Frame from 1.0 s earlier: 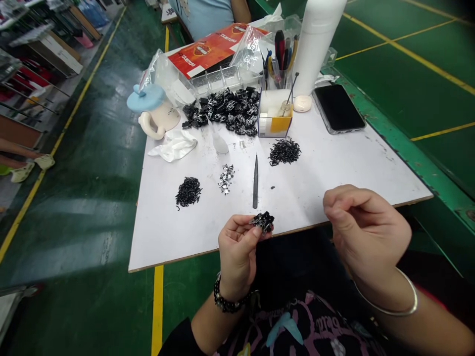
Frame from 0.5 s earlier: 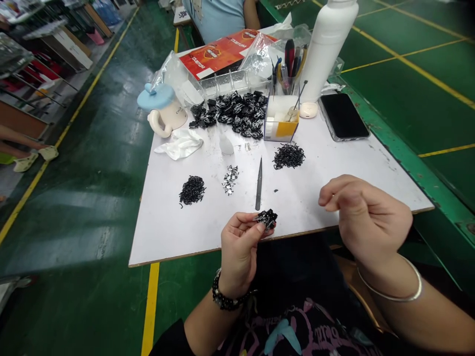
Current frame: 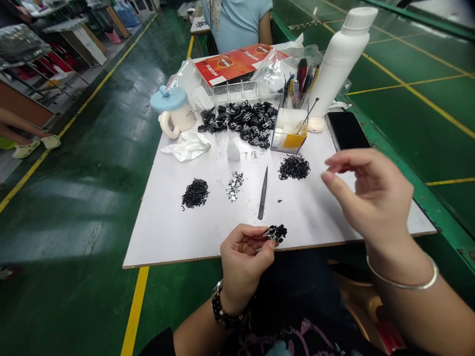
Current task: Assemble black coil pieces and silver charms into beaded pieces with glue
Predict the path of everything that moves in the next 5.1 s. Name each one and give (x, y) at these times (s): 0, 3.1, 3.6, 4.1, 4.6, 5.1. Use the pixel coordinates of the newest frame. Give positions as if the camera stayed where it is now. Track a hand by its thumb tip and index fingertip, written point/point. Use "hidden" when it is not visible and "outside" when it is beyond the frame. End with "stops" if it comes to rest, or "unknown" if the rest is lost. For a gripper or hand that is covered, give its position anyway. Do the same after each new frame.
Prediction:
black and silver beaded piece: (276, 233) (269, 228) (271, 226) (269, 218) (268, 215) (273, 215)
thin black applicator stick: (308, 117) hidden hidden hidden (293, 119) (293, 119)
left hand: (275, 241)/(266, 233) (266, 237)/(271, 222) (269, 238)/(270, 221) (272, 227)/(266, 209) (270, 224)/(268, 206) (271, 230)/(271, 210)

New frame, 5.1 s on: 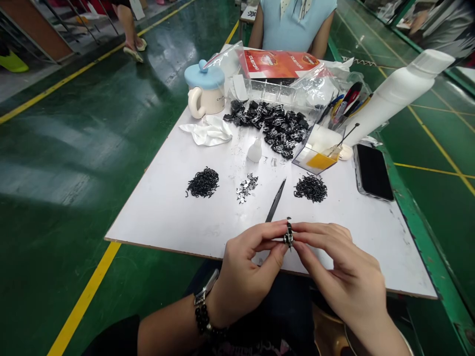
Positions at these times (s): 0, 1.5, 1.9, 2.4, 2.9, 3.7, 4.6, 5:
black and silver beaded piece: (289, 234) (293, 245) (295, 249) (301, 261) (309, 275) (308, 272) (302, 265) (302, 265)
left hand: (283, 249)/(291, 229) (295, 257)/(292, 239) (298, 265)/(295, 244) (301, 281)/(303, 258) (302, 291)/(314, 281) (307, 287)/(302, 265) (305, 281)/(298, 259) (304, 284)/(301, 261)
right hand: (299, 246)/(293, 241) (299, 255)/(297, 250) (305, 262)/(301, 255) (318, 282)/(308, 272) (319, 294)/(313, 291) (321, 283)/(317, 276) (318, 291)/(309, 278) (315, 294)/(308, 279)

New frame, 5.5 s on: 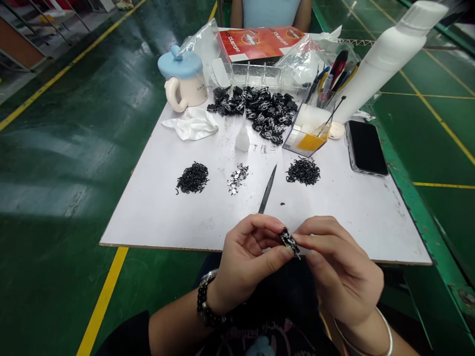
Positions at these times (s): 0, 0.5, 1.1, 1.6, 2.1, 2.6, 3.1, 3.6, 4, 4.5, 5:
black and silver beaded piece: (290, 242) (289, 243) (290, 244) (288, 243) (285, 245) (284, 244) (281, 241) (264, 236) (244, 234) (227, 233) (214, 241)
left hand: (292, 254)/(283, 234) (289, 258)/(289, 240) (293, 260)/(291, 242) (291, 259)/(288, 241) (287, 258)/(284, 241) (285, 259)/(283, 242) (283, 255)/(281, 237) (262, 241)/(263, 225) (240, 239)/(244, 222) (221, 242)/(225, 220) (214, 251)/(211, 230)
right hand: (305, 252)/(294, 242) (303, 247)/(296, 245) (304, 250)/(297, 247) (304, 248)/(294, 243) (303, 246)/(293, 245) (300, 250)/(290, 246) (302, 258)/(288, 244) (323, 236)/(314, 221) (289, 203)/(283, 193) (241, 185)/(236, 186) (206, 180)/(207, 182)

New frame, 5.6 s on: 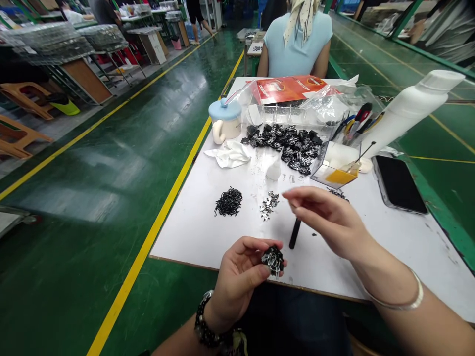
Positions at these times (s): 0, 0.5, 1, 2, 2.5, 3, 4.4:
black and silver beaded piece: (273, 261) (305, 285) (328, 318) (349, 349) (344, 334) (349, 345) outside
small black coil piece: (288, 201) (325, 274) (333, 308) hidden hidden hidden hidden
left hand: (275, 270)/(268, 252) (303, 290)/(302, 270) (328, 326)/(326, 298) outside/(353, 336) outside/(344, 314) outside/(318, 295) outside/(330, 305)
right hand: (293, 210)/(285, 201) (336, 274)/(345, 272) (334, 306)/(342, 313) (354, 346)/(360, 343) (350, 338)/(352, 322) outside/(343, 335) outside/(354, 349)

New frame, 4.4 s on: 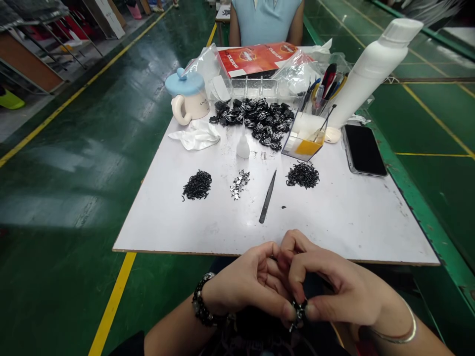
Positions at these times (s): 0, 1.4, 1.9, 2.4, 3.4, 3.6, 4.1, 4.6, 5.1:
black and silver beaded piece: (298, 313) (295, 276) (297, 284) (301, 301) (308, 315) (306, 314) (300, 305) (297, 305) (301, 297)
left hand: (295, 327)/(289, 270) (294, 291)/(290, 265) (297, 307)/(295, 276) (299, 323)/(300, 285) (299, 339)/(285, 278) (300, 333)/(285, 276) (299, 323)/(295, 274) (292, 321)/(285, 274) (297, 319)/(291, 274)
right hand: (307, 320)/(302, 304) (315, 268)/(302, 271) (319, 286)/(307, 286) (324, 295)/(311, 301) (314, 329)/(299, 311) (317, 322)/(298, 305) (304, 312)/(293, 299) (303, 312)/(288, 294) (316, 298)/(293, 272)

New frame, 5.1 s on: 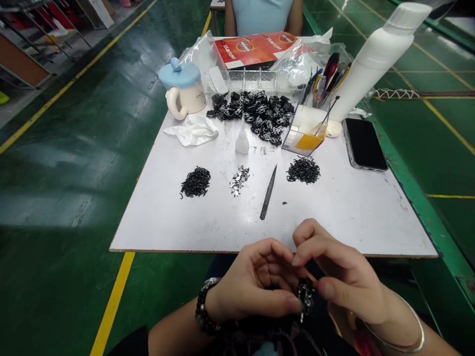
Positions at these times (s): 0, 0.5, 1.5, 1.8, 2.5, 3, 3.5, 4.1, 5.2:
black and silver beaded piece: (306, 295) (303, 289) (290, 274) (291, 274) (292, 271) (287, 259) (291, 259) (289, 257) (291, 254)
small black coil piece: hidden hidden (306, 182) (307, 184) (307, 192) (327, 216) (305, 263) (299, 264) hidden
left hand: (302, 317)/(294, 272) (303, 315)/(304, 273) (289, 289)/(290, 257) (290, 287)/(290, 256) (291, 286)/(289, 256) (288, 269)/(286, 244) (291, 268)/(289, 242) (292, 263)/(288, 242) (294, 258)/(290, 240)
right hand: (322, 296)/(298, 270) (325, 274)/(315, 267) (308, 183)/(306, 183) (309, 185)/(309, 187) (313, 194)/(306, 194) (327, 215)/(332, 214) (306, 264)/(311, 267) (302, 264)/(301, 263) (305, 257)/(303, 262)

